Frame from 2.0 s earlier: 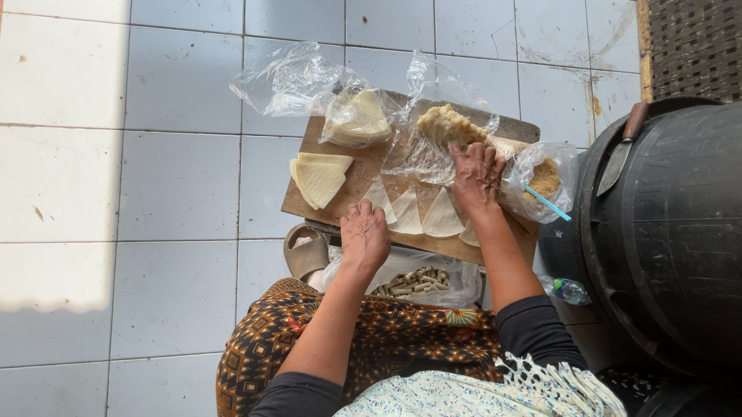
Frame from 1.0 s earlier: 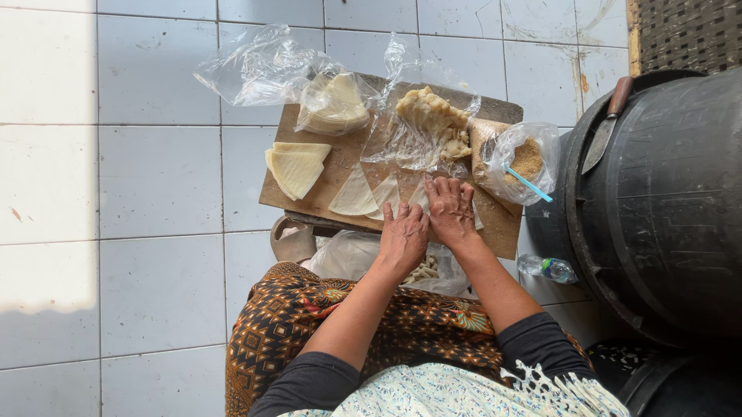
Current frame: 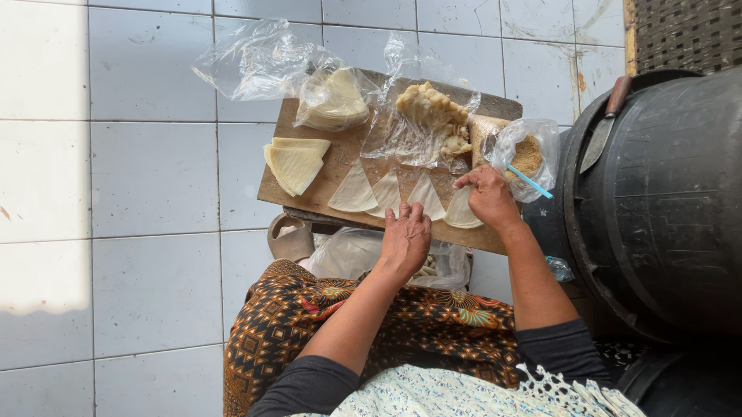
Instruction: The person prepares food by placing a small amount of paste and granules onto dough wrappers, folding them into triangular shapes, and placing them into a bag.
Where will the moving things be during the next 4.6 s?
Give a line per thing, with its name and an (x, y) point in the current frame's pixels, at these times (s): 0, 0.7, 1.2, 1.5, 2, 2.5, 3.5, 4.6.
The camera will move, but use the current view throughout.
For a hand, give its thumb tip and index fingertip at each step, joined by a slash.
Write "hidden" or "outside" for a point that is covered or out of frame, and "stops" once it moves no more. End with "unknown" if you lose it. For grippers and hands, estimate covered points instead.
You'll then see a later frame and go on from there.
small blue plastic spoon: (526, 180) (526, 180) (526, 180) (528, 176) (540, 176) (556, 189) (527, 224) (526, 220)
left hand: (421, 235)/(422, 223) (439, 240)/(441, 230) (438, 239)/(440, 230) (434, 242)/(436, 233) (446, 243)/(442, 232) (447, 240)/(442, 230) (424, 215)/(415, 198) (424, 216)/(412, 203)
right hand: (473, 187)/(460, 184) (464, 210)/(464, 199) (464, 240)/(451, 215) (523, 189)/(534, 178) (515, 185)/(509, 171) (533, 196)/(532, 185) (512, 224)/(507, 214) (517, 220)/(513, 212)

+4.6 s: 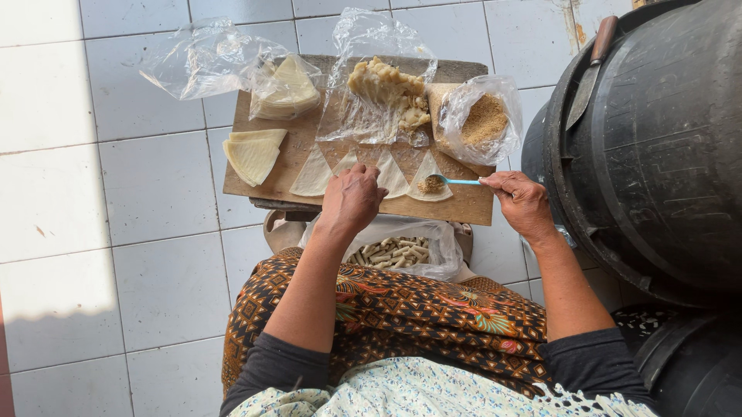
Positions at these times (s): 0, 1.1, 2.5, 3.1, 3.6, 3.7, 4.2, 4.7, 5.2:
small blue plastic spoon: (456, 181) (412, 185) (420, 176) (378, 184) (380, 184) (380, 184) (378, 185) (448, 142) (492, 138)
left hand: (386, 193)/(375, 182) (362, 188)/(350, 176) (347, 184)/(335, 168) (323, 179)/(309, 164) (325, 179)/(310, 165) (325, 179)/(310, 166) (327, 180)/(312, 168) stops
right hand: (491, 187)/(484, 179) (448, 192)/(436, 183) (448, 185)/(445, 177) (411, 197)/(398, 189) (412, 197)/(400, 190) (413, 197)/(399, 189) (409, 198)/(396, 191) (479, 163)/(476, 152) (509, 150)/(504, 142)

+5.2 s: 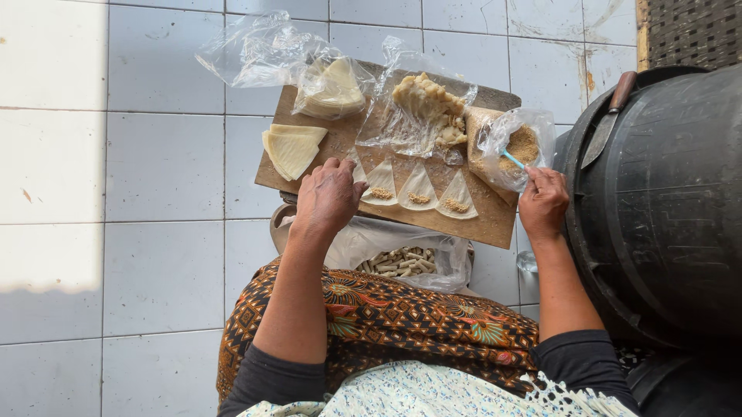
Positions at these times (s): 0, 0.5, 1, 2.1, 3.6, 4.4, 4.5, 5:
small blue plastic spoon: (516, 161) (548, 161) (525, 158) (372, 182) (528, 165) stops
triangular dough wrapper: (457, 199) (457, 199) (457, 199) (457, 199) (457, 199) (475, 195) stops
left hand: (366, 186)/(352, 168) (365, 183)/(351, 164) (365, 184)/(350, 163) (336, 172)/(320, 155) (438, 198)/(434, 194) (434, 197)/(429, 192) (433, 196)/(429, 195) (443, 194)/(436, 196)
right hand: (534, 175)/(529, 166) (576, 180)/(575, 170) (547, 170)/(545, 161) (407, 202)/(396, 190) (467, 217)/(472, 215) (467, 207)/(469, 206) stops

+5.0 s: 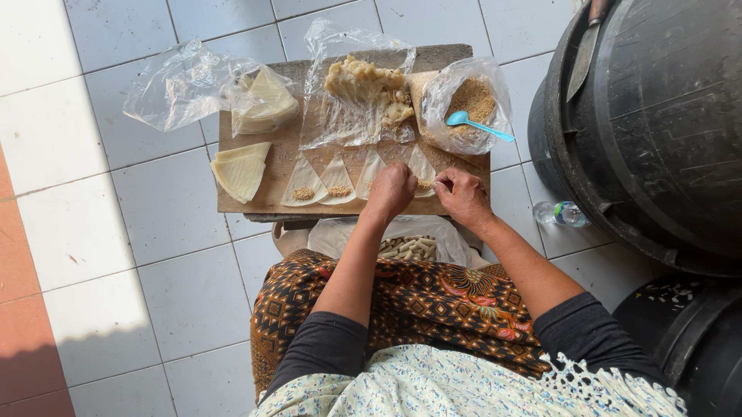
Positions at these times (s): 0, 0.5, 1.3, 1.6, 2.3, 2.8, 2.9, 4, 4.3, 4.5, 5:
triangular dough wrapper: (423, 177) (420, 178) (419, 173) (417, 170) (420, 170) (418, 169) (418, 167) (412, 146) (414, 159) (410, 178) hidden
left hand: (412, 175)/(406, 178) (410, 179)/(411, 167) (416, 184)/(417, 181) (414, 179)/(413, 177) (409, 174)/(409, 174) (407, 178)/(410, 177) (408, 176)/(412, 172) (408, 163)/(407, 142) (405, 162)/(408, 158) (409, 174)/(410, 175) (357, 187)/(349, 188)
right hand: (436, 184)/(439, 180) (435, 186)/(431, 180) (430, 180)/(430, 174) (432, 182)/(425, 178) (424, 174)/(428, 169) (434, 175)/(425, 167) (434, 178)/(424, 165) (428, 167)/(422, 146) (423, 170)/(423, 148) (418, 183)/(423, 170) (401, 205)/(404, 198)

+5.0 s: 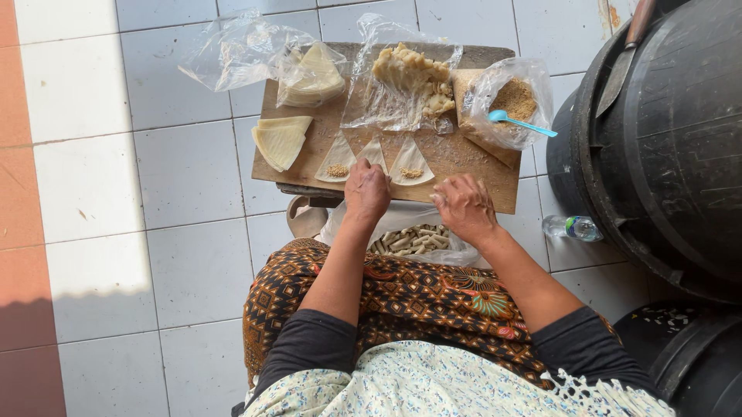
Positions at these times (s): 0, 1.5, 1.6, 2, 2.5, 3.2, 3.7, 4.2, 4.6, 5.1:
triangular dough wrapper: (410, 166) (404, 167) (405, 167) (406, 166) (405, 169) (406, 174) (405, 172) (404, 158) (402, 150) (419, 222)
left hand: (390, 177)/(381, 178) (398, 182)/(404, 178) (398, 183)/(405, 178) (397, 177)/(400, 172) (394, 184)/(397, 180) (396, 191)/(399, 187) (402, 190)/(402, 183) (402, 179)/(399, 163) (389, 167)/(392, 146) (356, 171)/(352, 171)
right hand: (433, 199)/(436, 193) (420, 186)/(414, 180) (418, 179)/(416, 172) (417, 180)/(413, 174) (418, 183)/(411, 176) (419, 190)/(417, 185) (416, 195)/(411, 176) (414, 186)/(411, 161) (416, 167)/(415, 148) (427, 213)/(433, 212)

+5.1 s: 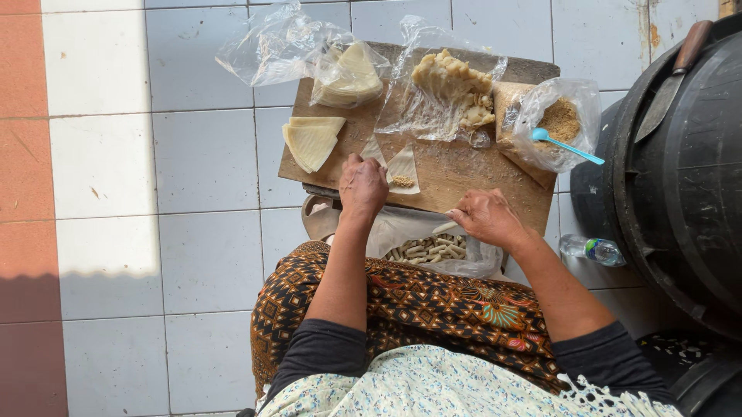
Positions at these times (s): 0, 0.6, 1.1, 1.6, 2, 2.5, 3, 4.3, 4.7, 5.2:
triangular dough wrapper: (401, 174) (401, 174) (409, 179) (428, 182) (429, 182) (427, 182) (426, 178) (427, 170) (428, 173) (430, 176)
left hand: (383, 167)/(378, 167) (389, 170)/(386, 162) (400, 169)/(401, 165) (417, 176)/(417, 171) (417, 180)/(418, 170) (419, 187)/(423, 175) (412, 182)/(417, 174) (416, 187)/(419, 183) (417, 190)/(417, 187) (421, 195)/(419, 191)
right hand: (451, 216)/(456, 215) (412, 195)/(418, 194) (419, 191)/(425, 192) (446, 191)/(451, 192) (441, 193)/(444, 192) (440, 193)/(441, 192) (435, 208)/(433, 193) (438, 188)/(432, 180) (435, 192)/(431, 183) (437, 197)/(433, 190)

